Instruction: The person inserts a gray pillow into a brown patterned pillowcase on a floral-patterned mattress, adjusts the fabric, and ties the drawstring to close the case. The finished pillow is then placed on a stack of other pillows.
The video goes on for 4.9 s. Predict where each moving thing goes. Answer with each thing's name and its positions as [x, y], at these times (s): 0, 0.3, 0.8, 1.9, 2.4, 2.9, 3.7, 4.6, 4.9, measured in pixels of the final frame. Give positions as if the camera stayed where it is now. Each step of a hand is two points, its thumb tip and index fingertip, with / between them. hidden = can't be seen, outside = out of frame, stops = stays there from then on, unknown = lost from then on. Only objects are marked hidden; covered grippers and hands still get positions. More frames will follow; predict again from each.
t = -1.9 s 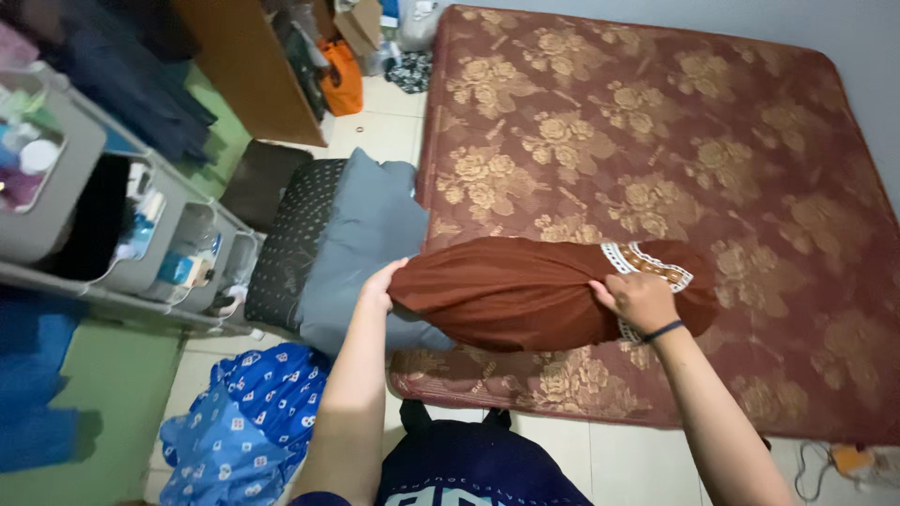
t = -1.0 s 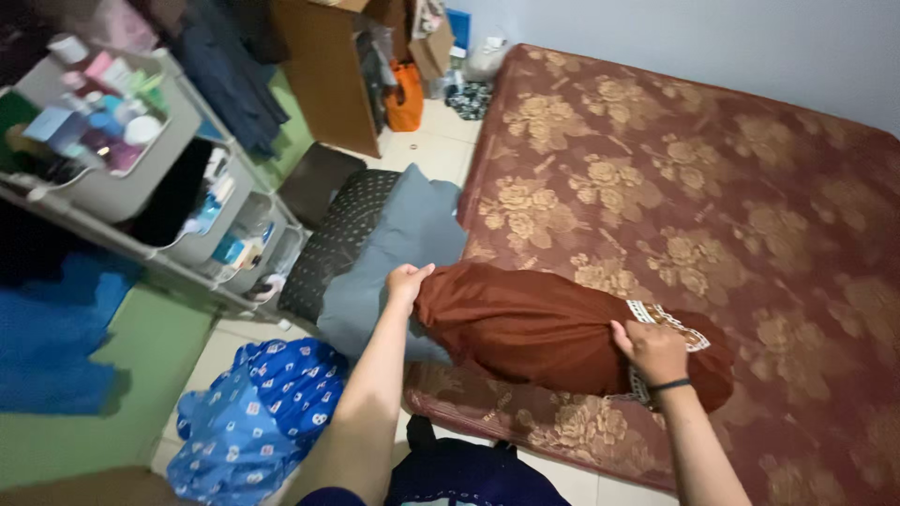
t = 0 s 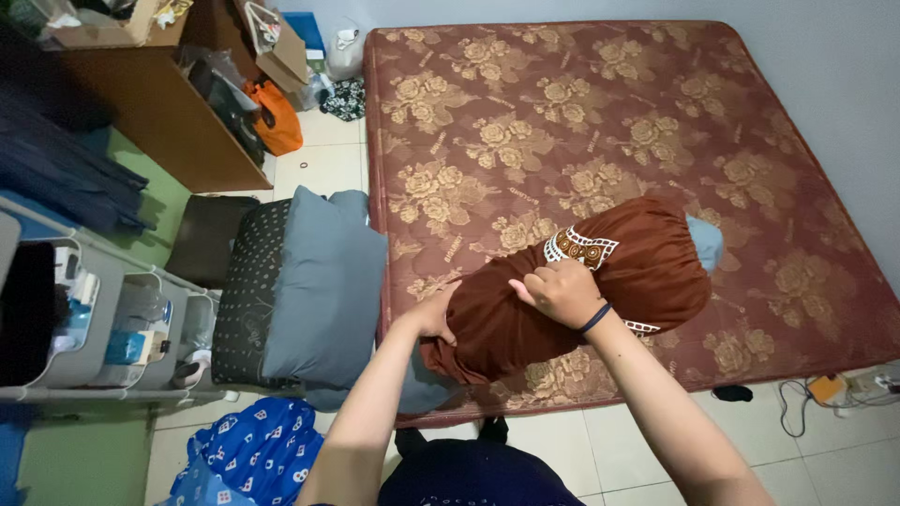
brown patterned pillowcase: [562, 291] [569, 285] [558, 293] [497, 299] [506, 340] [497, 373] [566, 287] [563, 269] [558, 271]
gray bolster pillow: [422, 382] [413, 363] [399, 377] [324, 263] [333, 289] [343, 278] [387, 250] [348, 285] [337, 284]
left hand: [454, 345]/[459, 277] [454, 305]/[447, 276] [439, 276]/[435, 279] [417, 269]/[412, 262] [411, 279]/[403, 268] [418, 282]/[418, 281] [446, 264]/[441, 267] [400, 246]/[393, 254] [389, 243]/[384, 256]
right hand: [513, 284]/[544, 292] [520, 288]/[552, 296] [521, 292]/[553, 297] [506, 295]/[523, 248] [497, 304]/[501, 280] [488, 347]/[487, 325] [517, 278]/[522, 274] [561, 274]/[561, 270] [566, 278]/[567, 272]

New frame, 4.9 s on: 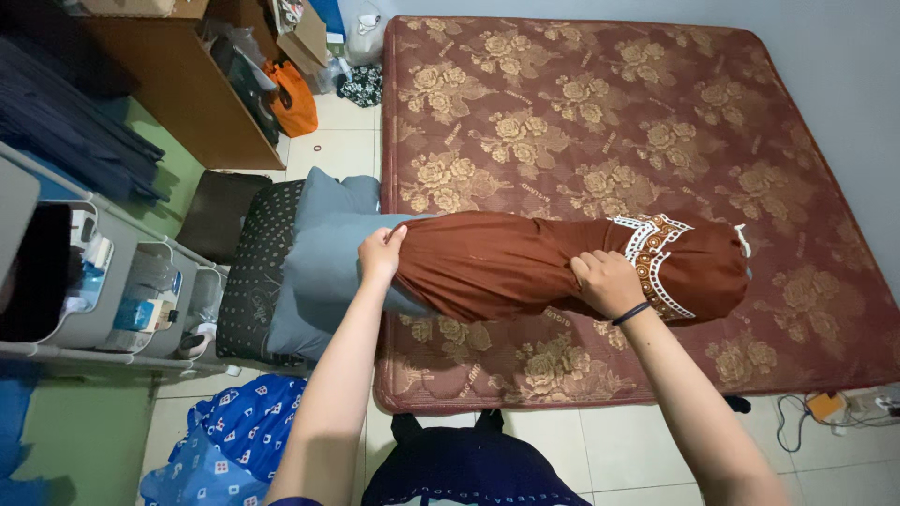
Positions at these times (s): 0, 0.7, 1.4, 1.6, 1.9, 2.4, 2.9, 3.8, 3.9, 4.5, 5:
brown patterned pillowcase: [570, 267] [507, 285] [485, 309] [494, 324] [493, 332] [489, 351] [481, 348] [582, 275] [588, 273] [588, 282] [558, 283]
gray bolster pillow: [349, 264] [319, 225] [343, 184] [339, 203] [338, 208] [343, 203] [334, 214] [372, 264] [380, 289] [380, 301] [340, 273]
left hand: [402, 228]/[396, 241] [420, 215]/[431, 211] [434, 234]/[452, 236] [424, 242]/[438, 241] [411, 244]/[425, 240] [391, 237]/[409, 235] [379, 238]/[391, 234] [439, 247]/[433, 262] [459, 258]/[438, 273] [443, 292]/[443, 289] [402, 248]/[403, 255]
right hand: [577, 274]/[579, 269] [537, 336]/[552, 312] [511, 327]/[515, 272] [525, 288]/[517, 275] [523, 298]/[522, 293] [522, 320]/[513, 310] [505, 328]/[508, 319] [543, 280]/[550, 277] [545, 280]/[548, 278] [555, 276]/[557, 272] [560, 274]/[566, 274]

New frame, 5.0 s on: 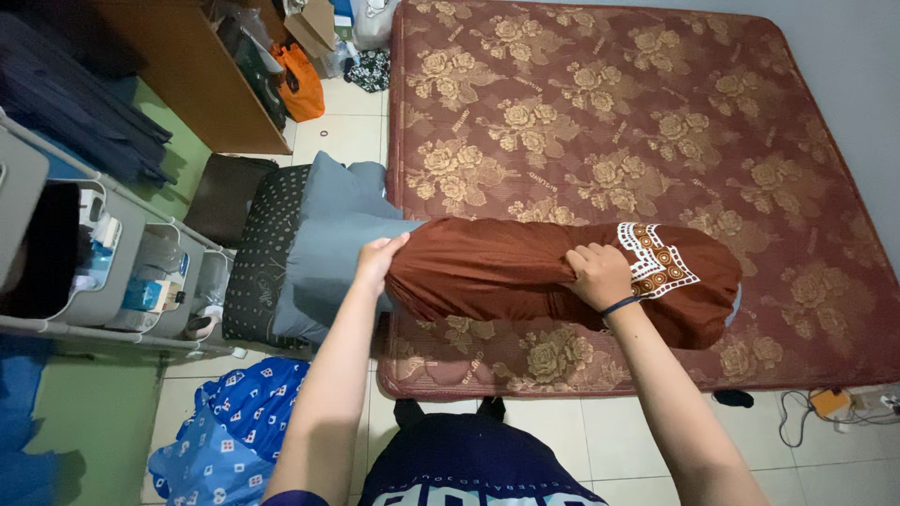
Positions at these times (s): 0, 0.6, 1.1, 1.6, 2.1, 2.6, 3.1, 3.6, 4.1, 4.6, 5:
brown patterned pillowcase: [562, 274] [544, 282] [546, 307] [541, 293] [486, 302] [482, 320] [511, 341] [500, 351] [519, 324] [580, 286] [585, 280]
gray bolster pillow: [345, 260] [325, 256] [342, 305] [342, 280] [314, 225] [348, 190] [368, 233] [369, 211] [385, 226] [382, 243] [370, 274]
left hand: [407, 236]/[408, 244] [375, 225]/[375, 238] [404, 258]/[402, 269] [415, 244]/[424, 241] [437, 240]/[448, 239] [441, 253]/[454, 253] [435, 261]/[442, 258] [433, 253]/[448, 249] [419, 261]/[434, 258] [453, 246]/[459, 256] [439, 237]/[440, 243]
right hand: [565, 265]/[571, 265] [573, 287]/[584, 285] [558, 307]/[564, 305] [561, 323]/[561, 309] [519, 348]/[536, 326] [496, 312]/[509, 272] [519, 279]/[521, 290] [503, 281]/[493, 291] [507, 276]/[519, 275] [500, 282]/[528, 263] [514, 292]/[526, 275]

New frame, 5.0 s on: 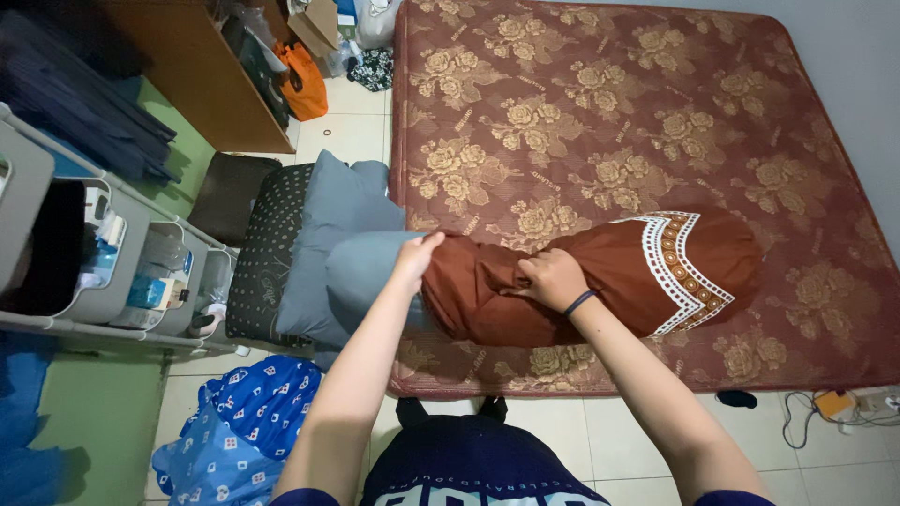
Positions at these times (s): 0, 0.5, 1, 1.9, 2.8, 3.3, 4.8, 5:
brown patterned pillowcase: [588, 278] [569, 277] [574, 291] [514, 290] [494, 320] [491, 337] [579, 313] [583, 313]
gray bolster pillow: [373, 271] [358, 244] [352, 258] [342, 224] [402, 172] [413, 163] [388, 234] [388, 233]
left hand: [442, 234]/[443, 240] [394, 224]/[403, 231] [399, 241]/[407, 243] [423, 223]/[430, 220] [435, 239]/[444, 235] [426, 236]/[438, 230] [468, 250]/[454, 262] [457, 246]/[448, 249]
right hand: [516, 289]/[528, 273] [532, 283]/[558, 261] [534, 304]/[543, 281] [528, 337]/[532, 327] [512, 318]/[513, 274] [503, 319]/[499, 281] [489, 306]/[515, 280] [492, 310]/[516, 286]

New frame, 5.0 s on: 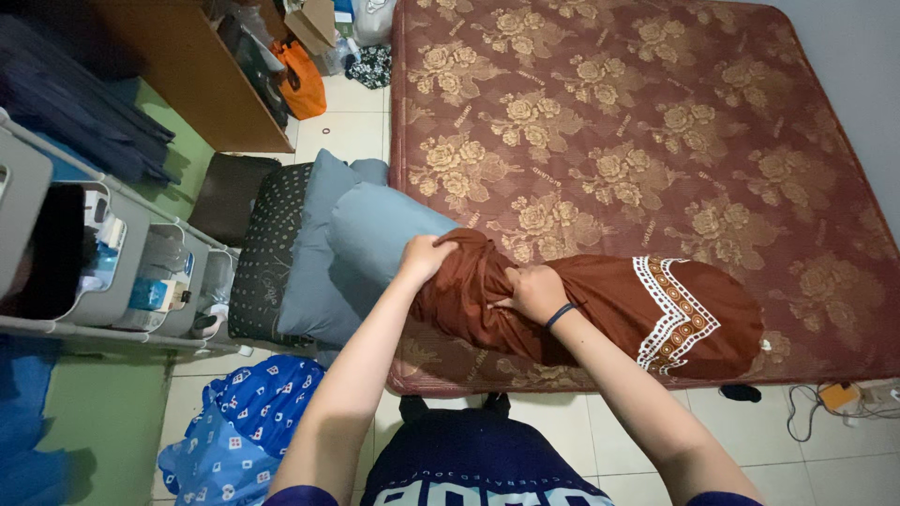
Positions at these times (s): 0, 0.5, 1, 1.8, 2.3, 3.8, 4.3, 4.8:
brown patterned pillowcase: [584, 309] [575, 298] [558, 295] [581, 313] [560, 290] [542, 315] [498, 282] [471, 301]
gray bolster pillow: [387, 232] [366, 221] [359, 210] [351, 307] [340, 289] [315, 305] [341, 239] [405, 189]
left hand: [457, 244]/[447, 247] [410, 225]/[401, 233] [372, 220]/[365, 229] [438, 279]/[412, 273] [409, 240]/[413, 247] [389, 257]/[369, 259] [403, 225]/[402, 225] [454, 255]/[454, 259]
right hand: [492, 308]/[516, 283] [513, 301]/[537, 278] [499, 296]/[532, 284] [502, 318]/[505, 317] [520, 304]/[523, 301] [519, 319]/[522, 307] [518, 340]/[520, 330] [524, 291]/[530, 292]

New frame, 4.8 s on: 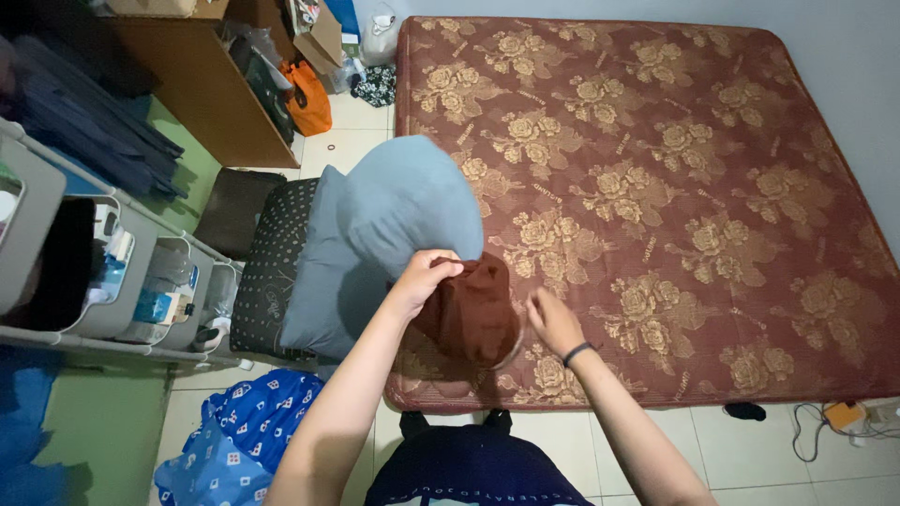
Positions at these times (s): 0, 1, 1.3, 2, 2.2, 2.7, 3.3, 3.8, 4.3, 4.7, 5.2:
brown patterned pillowcase: [475, 312] [472, 355] [476, 351] [466, 302] [442, 309] [422, 285] [397, 292] [420, 289] [426, 296] [414, 297] [415, 292]
gray bolster pillow: [412, 204] [444, 228] [470, 226] [598, 221] [603, 242] [597, 244] [570, 253] [587, 262] [588, 278] [583, 264] [586, 255]
left hand: [459, 267]/[458, 272] [444, 288]/[445, 292] [437, 280]/[429, 285] [491, 366]/[449, 297] [473, 349]/[437, 294] [437, 288]/[442, 271] [419, 281]/[425, 268] [435, 286]/[433, 278] [437, 296]/[439, 284] [443, 293]/[440, 285] [439, 300]/[441, 299]
right hand: [527, 303]/[533, 304] [494, 301]/[498, 296] [488, 303]/[498, 306] [514, 239]/[504, 242] [518, 239]/[510, 244] [529, 250]/[516, 240] [521, 271]/[523, 266] [554, 277]/[557, 282] [558, 289]/[570, 303] [556, 293]/[568, 297] [556, 251]/[567, 248]

